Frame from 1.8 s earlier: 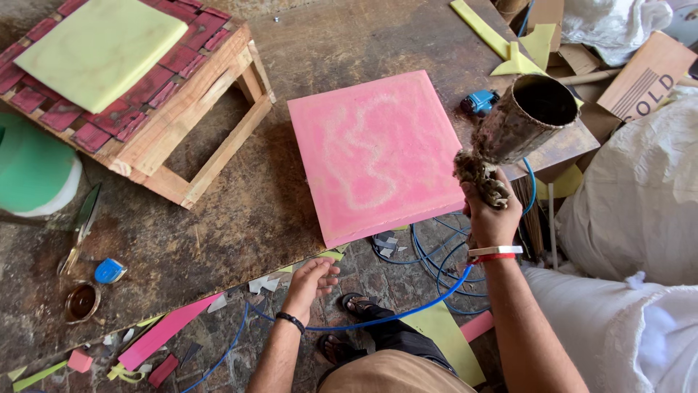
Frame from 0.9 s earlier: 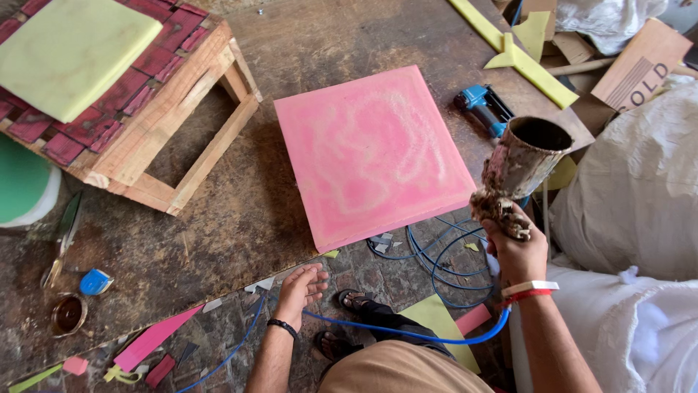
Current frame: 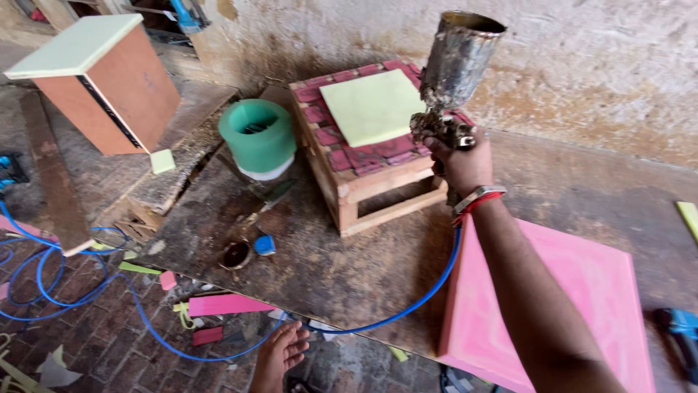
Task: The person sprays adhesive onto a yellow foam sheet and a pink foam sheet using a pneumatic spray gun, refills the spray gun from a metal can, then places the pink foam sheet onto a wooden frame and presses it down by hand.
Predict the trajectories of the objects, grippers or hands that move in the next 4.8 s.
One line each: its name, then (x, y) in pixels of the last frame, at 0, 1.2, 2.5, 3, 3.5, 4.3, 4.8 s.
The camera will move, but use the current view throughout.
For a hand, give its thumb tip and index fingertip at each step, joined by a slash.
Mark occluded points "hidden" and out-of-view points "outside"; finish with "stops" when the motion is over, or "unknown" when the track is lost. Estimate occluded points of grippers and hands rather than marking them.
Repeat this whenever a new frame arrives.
metal spray gun with cup: (453, 87) (499, 105) (307, 228) (259, 227) (234, 226) (214, 225) (193, 223)
round metal cup lid: (236, 254) (236, 254) hidden (186, 152) (177, 169) (197, 209) (161, 196)
left hand: (291, 326)/(300, 321) (279, 280)/(272, 264) (261, 290)/(278, 265) (194, 178)/(210, 159) (201, 203)/(216, 176) (213, 153)/(227, 139) (167, 210)/(181, 161)
right hand: (430, 141)/(436, 138) (464, 154)/(470, 150) (287, 268)/(316, 260) (251, 265)/(274, 248) (232, 260)/(253, 233) (224, 262)/(243, 236) (206, 257)/(224, 233)

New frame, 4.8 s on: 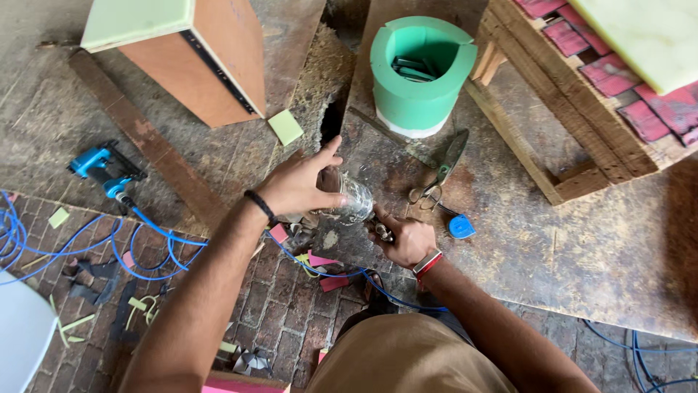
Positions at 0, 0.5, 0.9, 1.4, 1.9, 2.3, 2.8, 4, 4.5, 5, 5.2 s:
metal spray gun with cup: (354, 204) (315, 177) (334, 120) (337, 121) (321, 127) stops
round metal cup lid: (330, 186) (304, 153) (340, 92) (335, 93) (309, 109) stops
small yellow foam square: (285, 127) (285, 127) (285, 127) (285, 127) (285, 127) (285, 127) (288, 130) (539, 293) outside outside outside
left hand: (346, 204)/(330, 130) (285, 168)/(246, 133) (298, 309)/(288, 297) (318, 322)/(312, 314) (322, 277)/(320, 269) (304, 175)/(295, 168) (294, 134)/(281, 125) (496, 283)/(521, 268) (595, 384)/outside outside outside
right hand: (371, 237)/(377, 205) (322, 211)/(337, 185) (314, 146)/(341, 134) (325, 152)/(354, 135) (332, 221)/(330, 212) (343, 244)/(349, 239) (367, 250)/(370, 245) (487, 357)/(506, 348) outside outside outside

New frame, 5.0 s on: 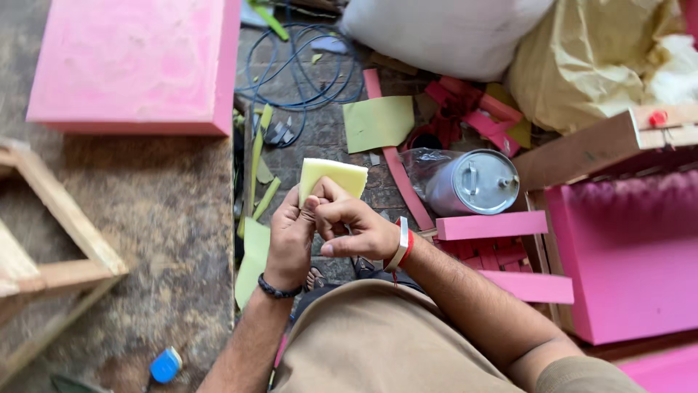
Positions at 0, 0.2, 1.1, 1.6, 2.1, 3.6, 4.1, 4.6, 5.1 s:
small yellow foam square: (333, 181) (340, 177) (349, 155) (355, 149) (359, 145) hidden hidden hidden hidden
red and black webbing roll: (425, 142) (425, 142) (425, 142) (419, 161) (407, 177) (331, 93) (260, 197) (182, 308) (153, 281)
left hand: (306, 198)/(321, 194) (316, 180)/(327, 187) (359, 141)/(348, 130) (376, 196)/(376, 190) (380, 207)/(384, 198) (342, 121)/(289, 84) (282, 231)/(206, 213) (205, 378)/(115, 353) (193, 334)/(98, 366)
right hand: (321, 259)/(336, 245) (317, 248)/(337, 235) (418, 172)/(421, 176) (425, 162)/(442, 150) (409, 177)/(428, 181) (376, 116)/(349, 54) (306, 192)/(246, 156) (231, 303)/(131, 245) (207, 276)/(133, 240)

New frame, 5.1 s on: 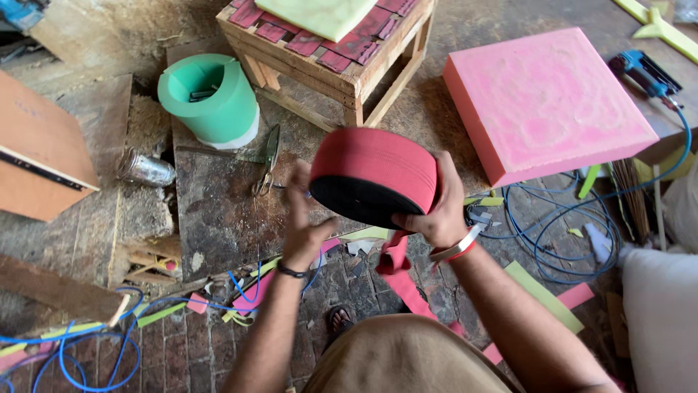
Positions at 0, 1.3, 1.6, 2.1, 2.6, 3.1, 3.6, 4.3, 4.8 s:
red and black webbing roll: (373, 179) (371, 153) (405, 119) (392, 153) (370, 161) (405, 143) (417, 154) (359, 149) (359, 191)
left hand: (338, 219)/(310, 164) (392, 236)/(398, 213) (356, 207)/(341, 190) (357, 224)/(323, 171) (339, 185)/(325, 138) (406, 218)/(401, 200) (374, 231)/(343, 180) (333, 188)/(347, 157) (362, 218)/(330, 151)
right hand: (393, 219)/(411, 160) (419, 168)/(390, 138) (443, 148)/(426, 111) (421, 184)/(425, 119) (402, 191)/(420, 122) (455, 154)/(425, 134) (439, 181)/(454, 120) (382, 189)/(414, 126) (381, 213)/(371, 151)

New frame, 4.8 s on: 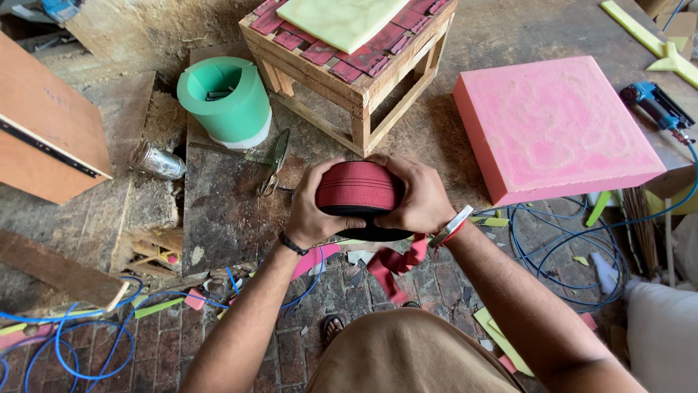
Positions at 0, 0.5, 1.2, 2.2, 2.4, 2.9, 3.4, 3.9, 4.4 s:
red and black webbing roll: (360, 199) (345, 146) (355, 172) (422, 126) (413, 154) (396, 202) (436, 210) (431, 185) (411, 191)
left hand: (361, 225)/(335, 157) (311, 177)/(340, 157) (336, 194)/(317, 145) (290, 213)/(298, 212) (274, 171)/(278, 175) (344, 150)/(353, 150) (431, 189)/(429, 158) (428, 209)/(434, 162) (421, 209)/(417, 168)
right hand: (380, 222)/(375, 161) (354, 199)/(401, 148) (377, 200)/(386, 131) (449, 148)/(440, 127) (445, 167)/(430, 150) (428, 211)/(420, 170) (452, 231)/(455, 181) (429, 207)/(439, 167) (600, 173)/(612, 169)

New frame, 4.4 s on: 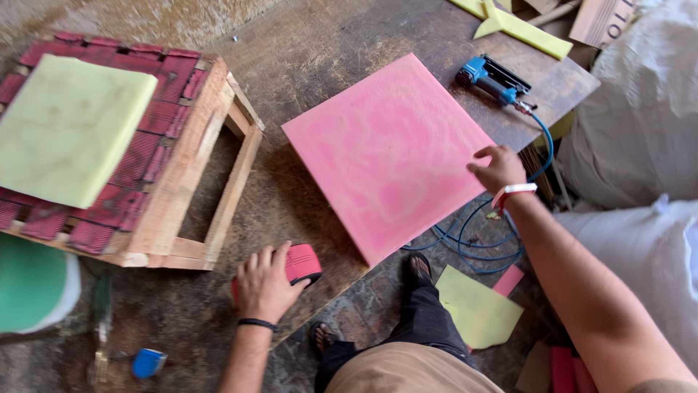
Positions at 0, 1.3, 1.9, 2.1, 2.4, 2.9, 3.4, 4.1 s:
red and black webbing roll: (286, 269) (280, 268) (288, 264) (287, 264) (282, 267) (267, 281) (275, 324) outside
blue pneumatic staple gun: (493, 81) (415, 187) (321, 245) (323, 247) (407, 162) (474, 89) (483, 108) hidden
left hand: (305, 283)/(283, 240) (291, 258)/(240, 236) (283, 243)/(263, 223) (278, 241)/(260, 222) (292, 260)/(253, 234) (278, 297)/(237, 278) (272, 344)/(240, 354) outside
right hand: (465, 165)/(475, 155) (432, 209)/(428, 199) (350, 253)/(348, 251) (354, 256)/(353, 254) (415, 179)/(423, 176) (465, 106)/(464, 83) (399, 147)/(389, 138) outside

